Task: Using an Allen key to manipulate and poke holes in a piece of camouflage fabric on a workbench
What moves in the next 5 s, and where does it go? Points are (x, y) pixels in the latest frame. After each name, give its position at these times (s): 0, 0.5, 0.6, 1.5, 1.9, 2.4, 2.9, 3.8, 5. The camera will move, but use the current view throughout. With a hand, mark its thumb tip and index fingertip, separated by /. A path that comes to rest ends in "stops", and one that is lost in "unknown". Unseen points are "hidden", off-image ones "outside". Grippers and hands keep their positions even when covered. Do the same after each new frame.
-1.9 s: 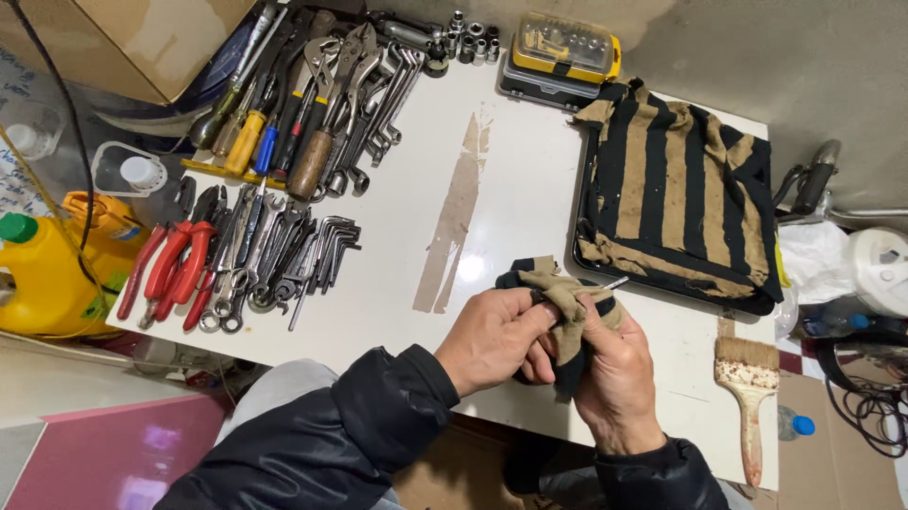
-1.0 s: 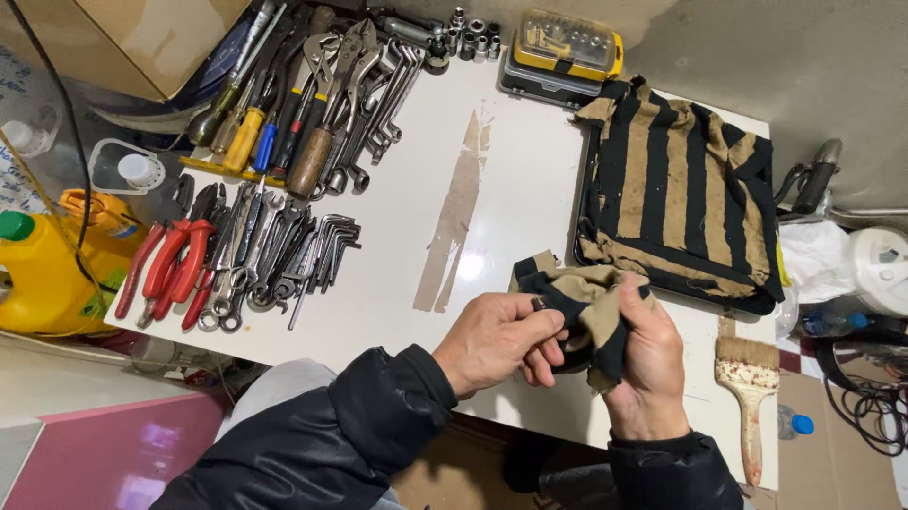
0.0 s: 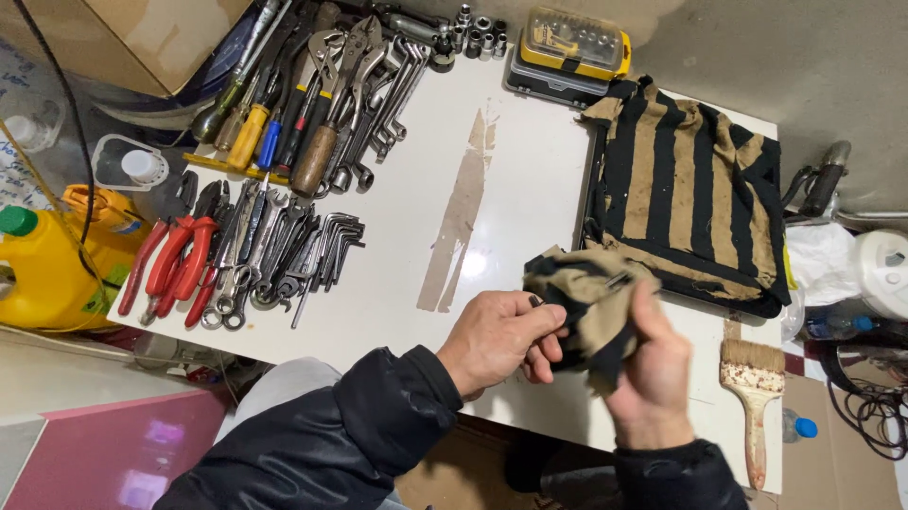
black and tan striped rag: (589, 305) (592, 307) (592, 303) (568, 319) (599, 307) (626, 302) (580, 319) (576, 311) (571, 320)
dark L-shaped Allen key: (539, 302) (546, 311) (539, 306) (586, 302) (596, 297) (559, 284) (571, 295) hidden (568, 316)
left hand: (564, 310)/(548, 340) (565, 321)/(552, 355) (557, 313)/(547, 349) (548, 319)/(555, 333) (556, 309)/(560, 343) (536, 290)/(542, 331) (552, 300)/(546, 318) (548, 309)/(540, 339) (560, 314)/(552, 327)
right hand: (641, 279)/(597, 256) (639, 261)/(622, 271) (648, 263)/(630, 277) (591, 305)/(558, 278) (663, 272)/(630, 256) (696, 276)/(681, 255) (585, 322)/(563, 264) (590, 300)/(583, 275) (596, 308)/(562, 273)

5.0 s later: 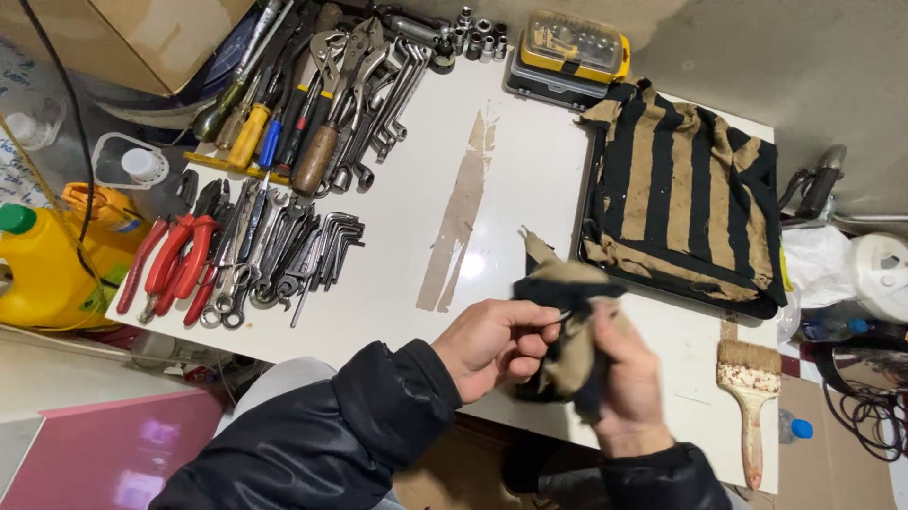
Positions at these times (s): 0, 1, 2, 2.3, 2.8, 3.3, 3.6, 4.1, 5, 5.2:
black and tan striped rag: (567, 320) (580, 334) (567, 351) (582, 329) (573, 310) (573, 308) (566, 307) (560, 306) (565, 301) (576, 311)
dark L-shaped Allen key: (565, 316) (554, 322) (554, 287) (529, 258) (546, 324) (548, 317) hidden hidden (552, 323) (564, 318)
left hand: (557, 314)/(549, 327) (540, 327)/(524, 336) (568, 305)/(569, 302) (543, 281)/(544, 299) (537, 329)/(519, 342) (548, 328)/(553, 338) (550, 336)/(528, 358) (542, 334)/(527, 355) (535, 329)/(524, 353) (554, 329)/(555, 329)
right hand: (593, 308)/(559, 273) (590, 301)/(595, 312) (587, 297)/(565, 293) (612, 287)/(606, 294) (565, 315)/(573, 258) (595, 305)/(580, 270) (572, 302)/(566, 288) (570, 299)/(571, 268) (574, 303)/(577, 284) (599, 285)/(604, 257)

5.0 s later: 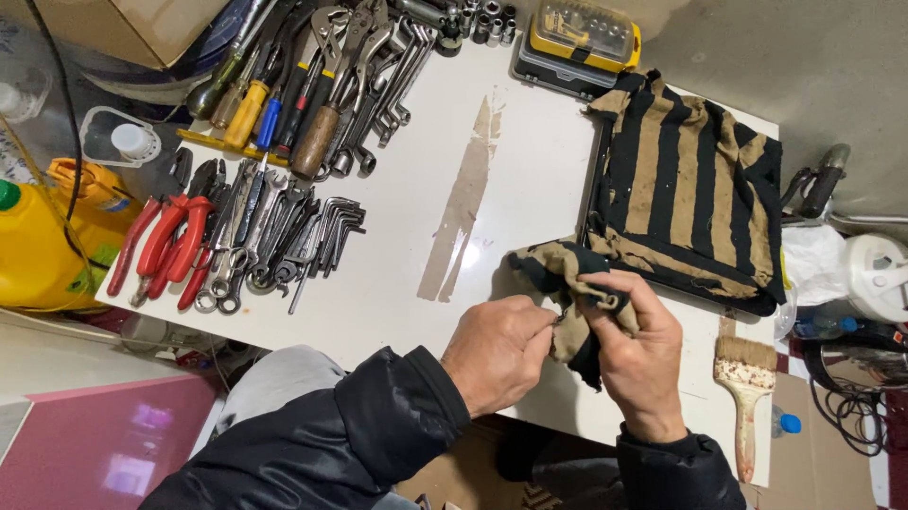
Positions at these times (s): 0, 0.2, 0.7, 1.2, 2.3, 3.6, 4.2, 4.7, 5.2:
black and tan striped rag: (570, 297) (582, 308) (572, 315) (577, 313) (579, 318) (580, 317) (580, 323) (586, 322) (589, 323)
dark L-shaped Allen key: (558, 319) (569, 315) (568, 303) (569, 306) (573, 294) (574, 300) (585, 284) (584, 300) (590, 293)
left hand: (540, 325)/(528, 348) (559, 326)/(560, 326) (559, 317)/(540, 341) (563, 318)/(545, 346) (555, 317)/(561, 313) (562, 312)/(567, 310) (559, 306)/(571, 321) (561, 317)/(571, 322) (564, 316)/(569, 315)
right hand: (580, 300)/(583, 281) (607, 282)/(612, 253) (592, 290)/(596, 316) (600, 279)/(598, 308) (576, 281)/(582, 287) (580, 277)/(576, 277) (596, 277)/(598, 272) (602, 278)/(598, 276) (606, 274)/(603, 273)

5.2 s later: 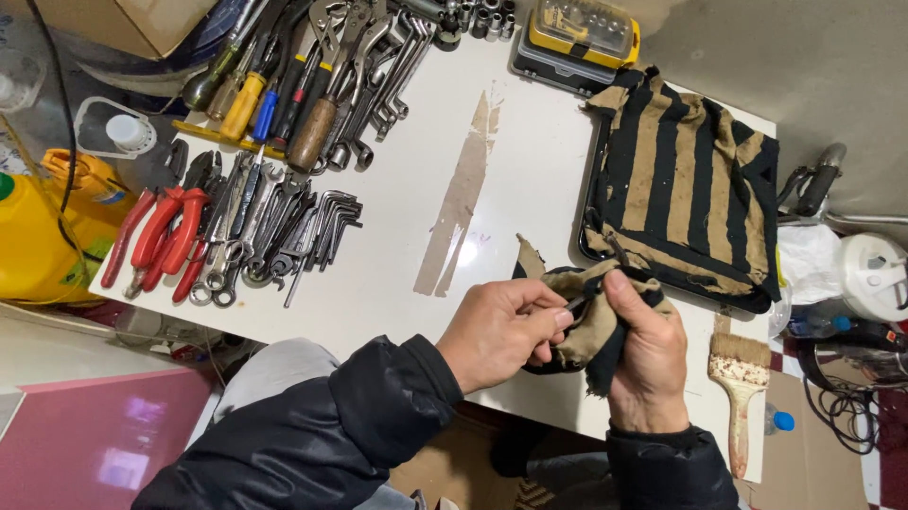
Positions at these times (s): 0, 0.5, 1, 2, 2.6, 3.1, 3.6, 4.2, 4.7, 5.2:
black and tan striped rag: (589, 319) (569, 313) (560, 302) (545, 307) (611, 274) (547, 276) (582, 286) (580, 284) (588, 292) (585, 289)
dark L-shaped Allen key: (590, 289) (564, 239) (571, 243) (546, 216) (469, 157) (589, 255) (588, 256) (574, 303) (578, 314) (577, 311)
left hand: (564, 312)/(569, 311) (544, 277)/(551, 279) (549, 282)/(561, 286) (537, 257)/(550, 261) (475, 205)/(479, 193) (551, 283)/(564, 296) (559, 288)/(568, 287) (573, 308)/(590, 309) (570, 313)/(581, 317) (567, 313)/(578, 318)
right hand: (607, 270)/(603, 269) (577, 313)/(577, 267) (585, 294)/(594, 277) (566, 313)/(560, 298) (715, 274)/(711, 282) (558, 285)/(561, 285) (628, 283)/(612, 271) (624, 275)/(632, 259) (627, 273)/(614, 270) (630, 266)/(616, 262)

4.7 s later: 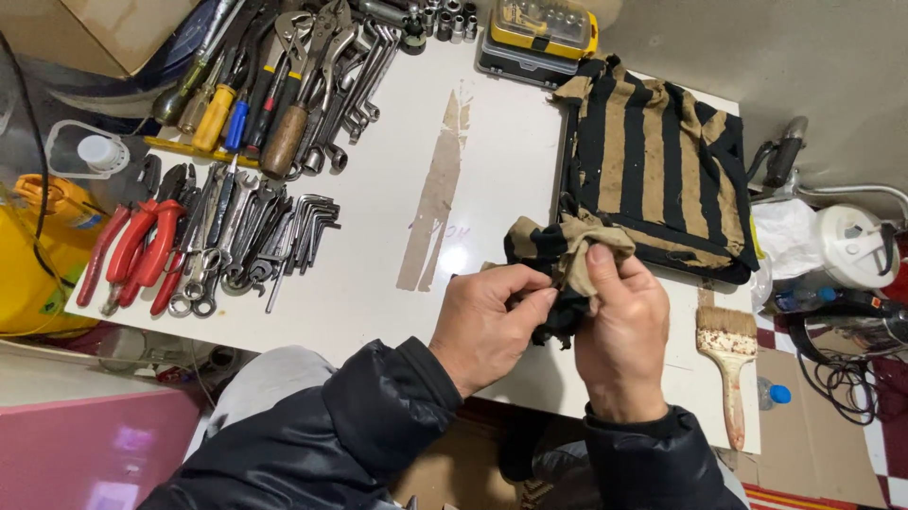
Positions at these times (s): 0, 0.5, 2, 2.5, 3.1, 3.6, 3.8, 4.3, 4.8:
black and tan striped rag: (563, 266) (560, 262) (549, 258) (551, 258) (554, 255) (556, 256) (543, 268) (525, 303) (557, 298)
dark L-shaped Allen key: (555, 288) (554, 285) hidden hidden hidden hidden (583, 231) (557, 246) (529, 261)
left hand: (547, 287)/(558, 290) (544, 288)/(555, 292) (553, 294)/(561, 294) (544, 287)/(550, 288) (551, 288)/(561, 287) (550, 291)/(557, 290) (539, 283)/(557, 282) (535, 237)/(547, 225) (515, 260)/(520, 261)
right hand: (599, 243)/(587, 242) (600, 234)/(587, 233) (598, 231)/(581, 227) (584, 238)/(579, 226) (606, 241)/(587, 240) (601, 236)/(591, 232) (571, 259)/(563, 257) (536, 280)/(522, 276) (566, 268)/(554, 262)

